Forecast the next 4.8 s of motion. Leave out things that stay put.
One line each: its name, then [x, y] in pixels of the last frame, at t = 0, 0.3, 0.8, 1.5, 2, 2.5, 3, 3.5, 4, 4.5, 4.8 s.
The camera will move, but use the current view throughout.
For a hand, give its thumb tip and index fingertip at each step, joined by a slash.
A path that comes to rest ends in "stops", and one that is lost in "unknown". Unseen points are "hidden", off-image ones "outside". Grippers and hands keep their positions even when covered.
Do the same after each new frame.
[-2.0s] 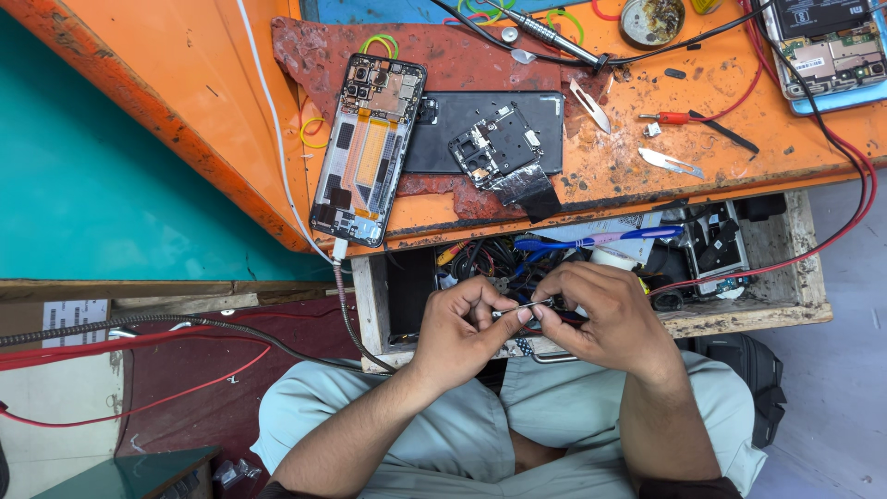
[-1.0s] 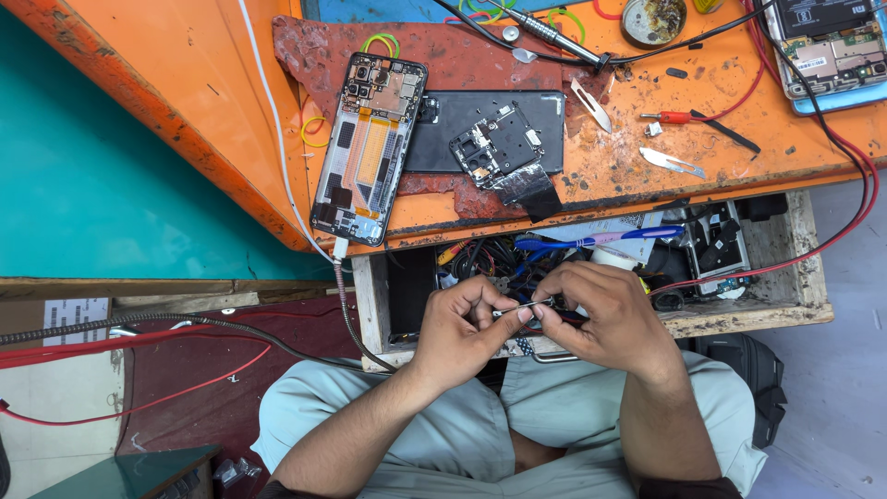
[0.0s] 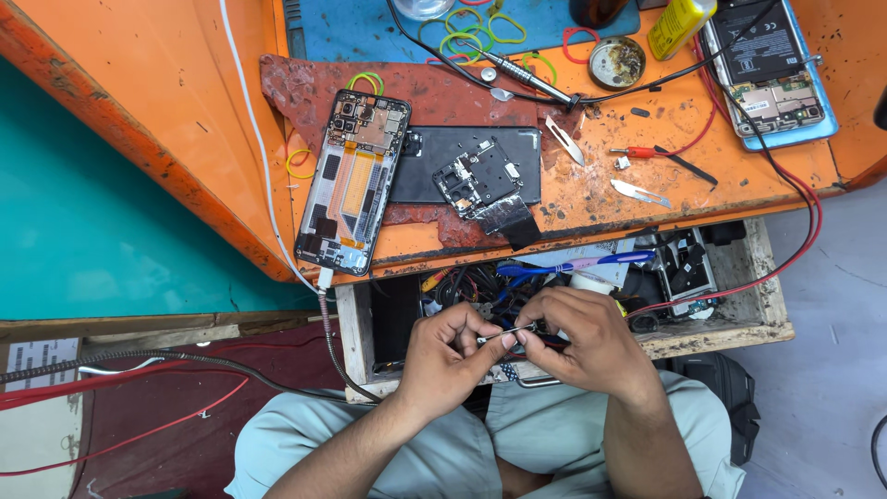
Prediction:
thin red lead wire: [741, 288] [742, 285] [739, 289] [717, 290] [706, 289] [712, 287] stops

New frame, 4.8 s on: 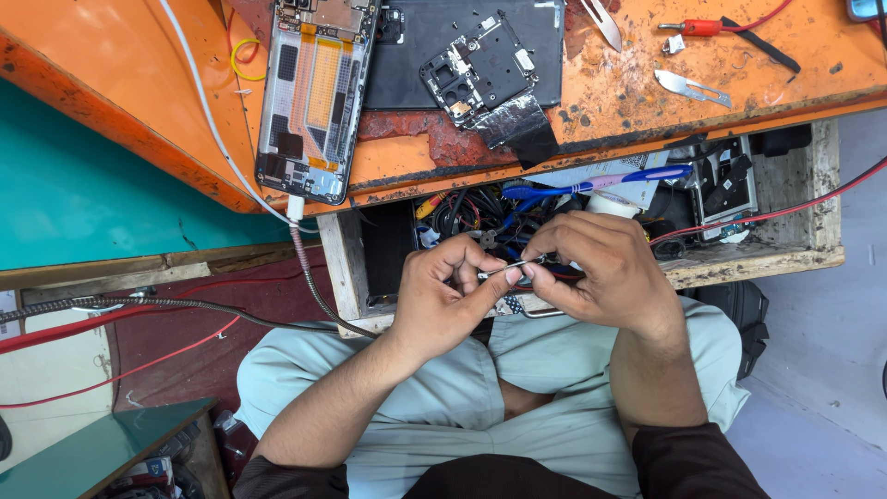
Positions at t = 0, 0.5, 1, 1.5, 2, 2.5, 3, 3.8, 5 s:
opened smartphone chassis: [319, 89] [319, 89] [319, 89] [319, 89] [319, 89] [319, 89] [319, 89] [440, 176] [579, 231]
flat grey phone battery: [525, 266] [525, 266] [518, 262] [517, 257] [515, 265] [509, 284] [597, 262] [581, 281] [558, 263]
thin black wire: hidden hidden hidden [605, 319] [586, 322] [611, 335] [637, 348] [614, 351] [604, 320]
thin red lead wire: [776, 213] [775, 214] [771, 213] [779, 192] stops
left hand: [512, 274]/[497, 276] [512, 274]/[497, 276] [519, 278]/[498, 257] [503, 252]/[499, 245] [509, 271]/[504, 249] [510, 286]/[513, 257] [418, 177]/[314, 85] [481, 264]/[369, 170] [532, 263]/[546, 232]
right hand: [525, 271]/[536, 254] [526, 271]/[536, 254] [529, 259]/[536, 244] [578, 259]/[582, 245] [540, 261]/[543, 242] [544, 276]/[547, 260] [626, 275]/[635, 254] [626, 289]/[626, 259] [595, 253]/[622, 200]

